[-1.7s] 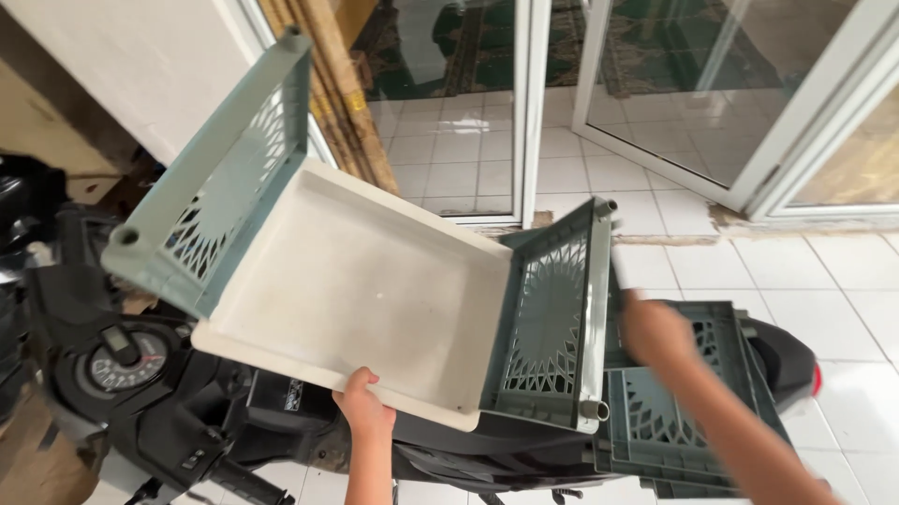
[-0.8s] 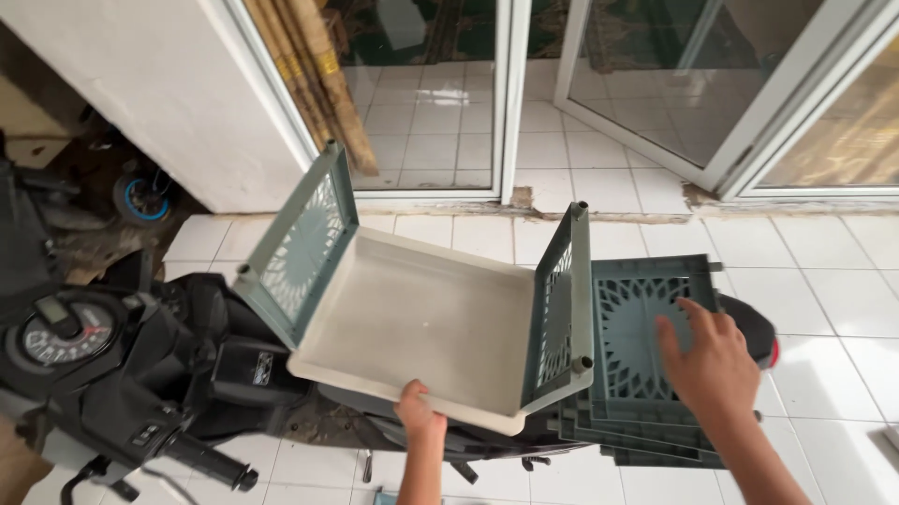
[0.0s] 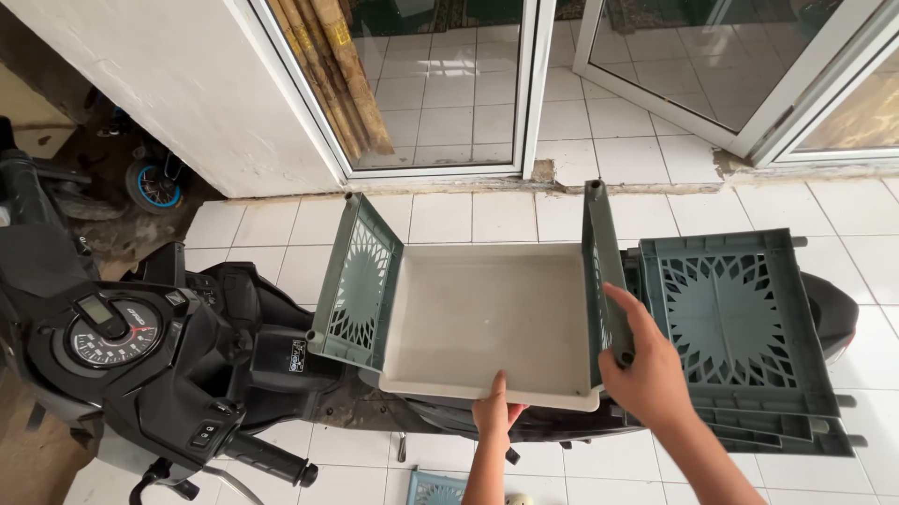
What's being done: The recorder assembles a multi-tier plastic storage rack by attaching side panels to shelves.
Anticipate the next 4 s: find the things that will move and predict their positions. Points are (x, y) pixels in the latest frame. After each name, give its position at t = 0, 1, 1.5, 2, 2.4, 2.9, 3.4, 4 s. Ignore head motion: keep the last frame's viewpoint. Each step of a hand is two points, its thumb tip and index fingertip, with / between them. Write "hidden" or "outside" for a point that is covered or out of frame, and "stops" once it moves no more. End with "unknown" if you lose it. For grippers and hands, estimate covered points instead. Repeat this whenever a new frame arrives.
white tray with two green side panels: (485, 320) (523, 313) stops
left hand: (502, 371)/(512, 385) (484, 388)/(460, 352) outside outside outside outside outside outside
right hand: (610, 352)/(610, 286) (549, 452)/(582, 383) outside outside outside outside outside outside

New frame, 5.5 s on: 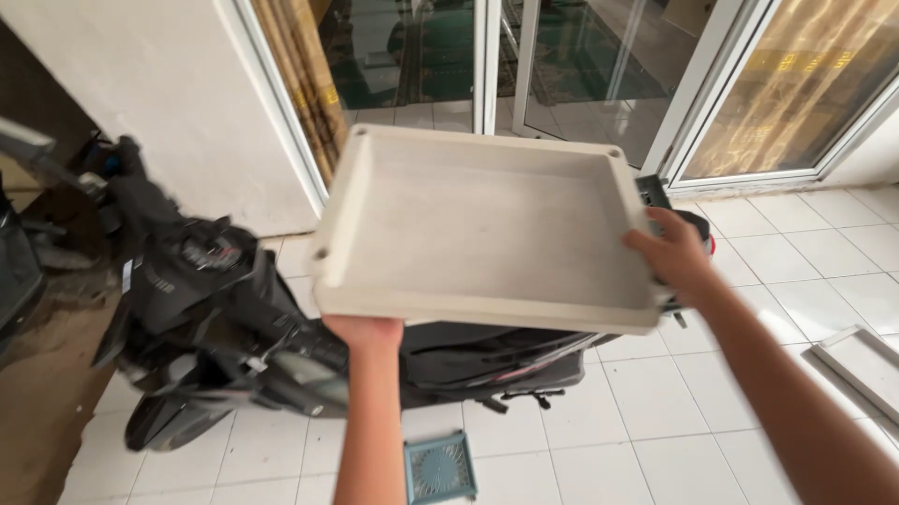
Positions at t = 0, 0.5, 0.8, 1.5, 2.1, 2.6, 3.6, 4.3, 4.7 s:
white tray with two green side panels: (472, 306) (472, 306) (472, 306) (472, 306) (509, 260) (501, 242) (494, 238) (513, 225) (529, 211)
white plastic shelf tray: (485, 231) (526, 160) (587, 118) (562, 109) (564, 81) (592, 18) (554, 48) (557, 54) (592, 17)
left hand: (320, 272)/(345, 240) (450, 174)/(433, 151) (645, 87)/(600, 78) (595, 113)/(572, 108) (582, 89)/(547, 83) (555, 37)/(525, 23) (520, 68)/(489, 47) (534, 72)/(498, 63) (581, 142)/(526, 63)
right hand: (626, 239)/(645, 211) (625, 179)/(625, 160) (612, 161)/(616, 140) (597, 149)/(596, 119) (551, 136)/(540, 133) (544, 95)/(536, 92) (527, 72)/(518, 77) (534, 73)/(526, 79) (543, 64)/(536, 71)

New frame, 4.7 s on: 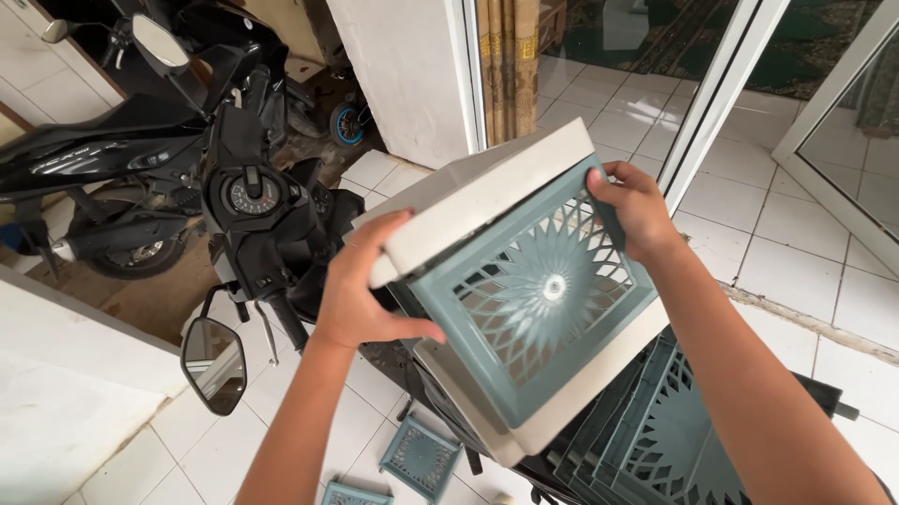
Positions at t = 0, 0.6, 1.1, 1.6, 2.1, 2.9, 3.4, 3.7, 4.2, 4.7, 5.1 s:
white tray with two green side panels: (527, 323) (545, 332) (551, 343) (531, 380) (506, 391) (484, 396) (458, 394) (452, 369) (503, 367) (492, 373) (483, 377)
white plastic shelf tray: (471, 199) (506, 204) (509, 213) (508, 215) (497, 223) (480, 241) (478, 262) (492, 262) (496, 263) (493, 272) (499, 276)
green lattice side panel: (709, 449) (709, 449) (709, 449) (709, 449) (709, 449) (709, 449) (709, 449) (709, 449) (735, 479) (732, 442) (717, 458)
stack of green lattice panels: (618, 435) (618, 435) (618, 435) (618, 435) (618, 435) (618, 435) (618, 435) (618, 435) outside outside outside
left hand: (442, 331)/(403, 210) (470, 289)/(486, 206) (487, 286)/(502, 225) (499, 305)/(515, 222) (496, 319)/(511, 246) (483, 322)/(485, 312) (372, 325)/(362, 318) unknown
right hand: (590, 174)/(587, 177) (643, 190)/(636, 198) (632, 219)/(675, 180) (494, 314)/(525, 213) (497, 319)/(530, 254) (509, 350)/(520, 300) (521, 380)/(538, 338) (532, 379)/(557, 342) (556, 388)/(580, 354) (567, 415)/(576, 365) (601, 400)/(600, 363)

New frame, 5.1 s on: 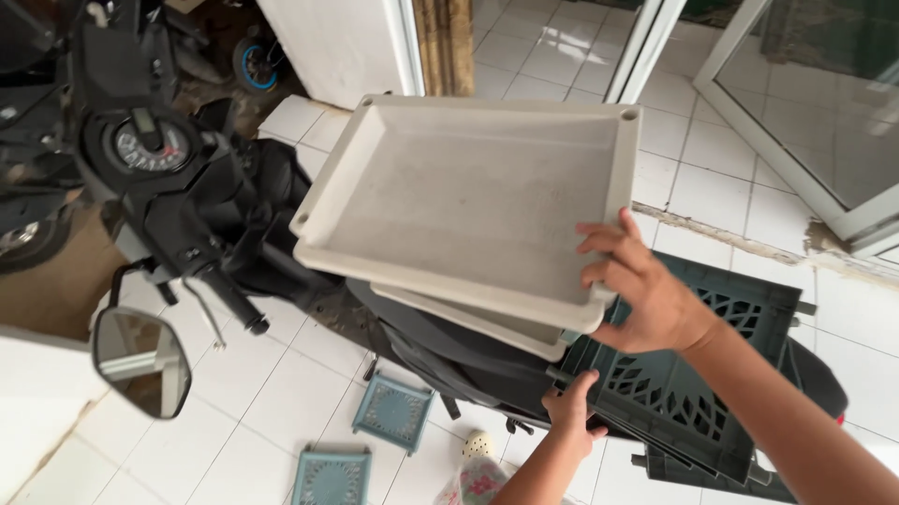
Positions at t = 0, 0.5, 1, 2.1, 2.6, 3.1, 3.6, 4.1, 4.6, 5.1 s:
white tray with two green side panels: (485, 320) (468, 317) (443, 298) (377, 236) (398, 248) (412, 247) (413, 246) (415, 250) (418, 250) (423, 249)
white plastic shelf tray: (471, 208) (462, 205) (450, 187) (445, 108) (462, 33) (519, 27) (497, 28) (495, 31) (495, 30) (485, 50)
stack of green lattice panels: (660, 428) (445, 322) stops
left hand: (594, 373)/(555, 390) (388, 293)/(355, 295) (342, 227)/(336, 212) (366, 164)/(335, 147) (429, 154)/(391, 148) (449, 142)/(413, 144) (448, 140)/(410, 138) (458, 135)/(421, 134) (459, 135)/(426, 135) (456, 137)/(422, 125)
right hand: (588, 322)/(588, 286) (565, 335)/(563, 264) (571, 299)/(562, 273) (437, 174)/(460, 128) (496, 98)/(523, 90) (551, 89)/(588, 84) (531, 98)/(563, 96) (521, 112)/(555, 91) (525, 116)/(552, 96) (503, 126)/(523, 106)

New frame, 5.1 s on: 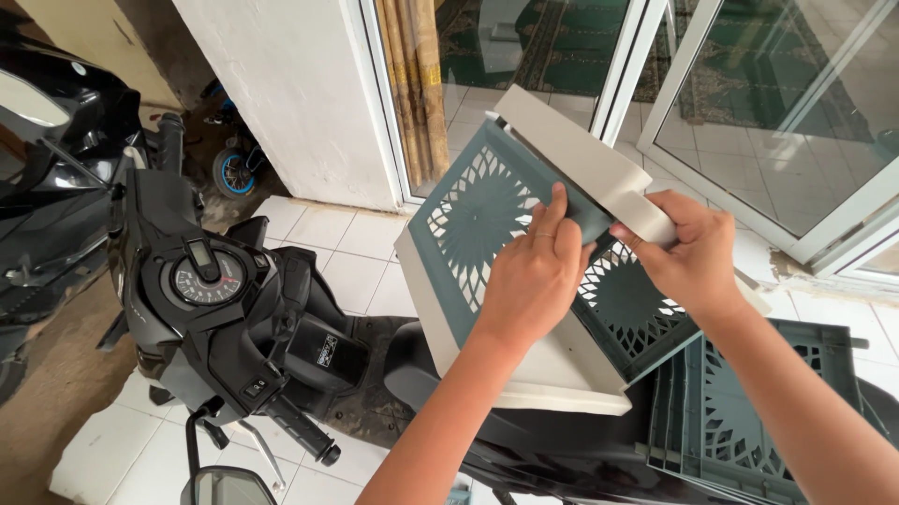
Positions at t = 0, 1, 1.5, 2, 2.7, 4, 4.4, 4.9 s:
white tray with two green side panels: (559, 344) (520, 337) (531, 344) (546, 341) (522, 360) (598, 340) (612, 343) (512, 390)
white plastic shelf tray: (590, 168) (506, 204) (529, 200) (540, 206) (544, 225) (595, 208) (616, 213) (526, 257)
left hand: (587, 241)/(561, 234) (383, 169)/(419, 193) (570, 253)/(548, 172) (574, 248)/(553, 179) (609, 225)/(578, 242) (459, 202)/(496, 201) (481, 197)/(518, 209) (435, 243)/(433, 231)
right hand: (613, 227)/(630, 210) (607, 227)/(605, 207) (546, 287)/(631, 165) (554, 258)/(621, 178) (529, 317)/(544, 309) (675, 276)/(672, 271) (686, 282)/(682, 286) (538, 384)/(544, 381)

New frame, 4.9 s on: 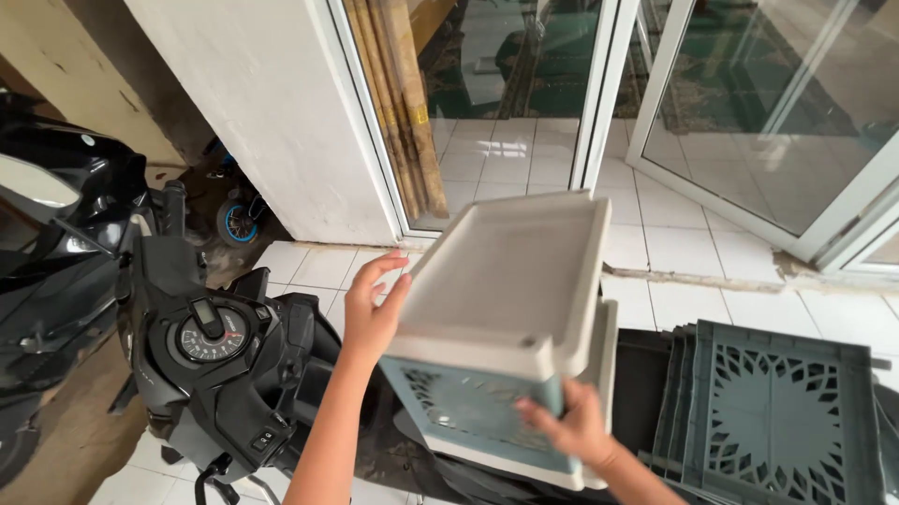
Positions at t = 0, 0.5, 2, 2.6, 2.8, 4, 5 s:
white tray with two green side panels: (499, 414) (591, 401) (506, 444) (538, 411) stops
white plastic shelf tray: (503, 281) (491, 320) (483, 318) stops
green lattice side panel: (780, 418) (780, 418) (780, 418) (748, 429) (747, 419) (654, 185) (638, 174)
left hand: (407, 276)/(406, 265) (568, 382)/(570, 330) (609, 389)/(619, 323) (662, 402)/(636, 314) (662, 402)/(641, 315) (596, 312)/(603, 263) (606, 309)/(615, 265)
right hand: (524, 407)/(531, 403) outside/(488, 458) (643, 333)/(661, 309) (817, 422)/(856, 415) (816, 404)/(828, 401) (657, 109)/(652, 88) (634, 118)/(630, 77)

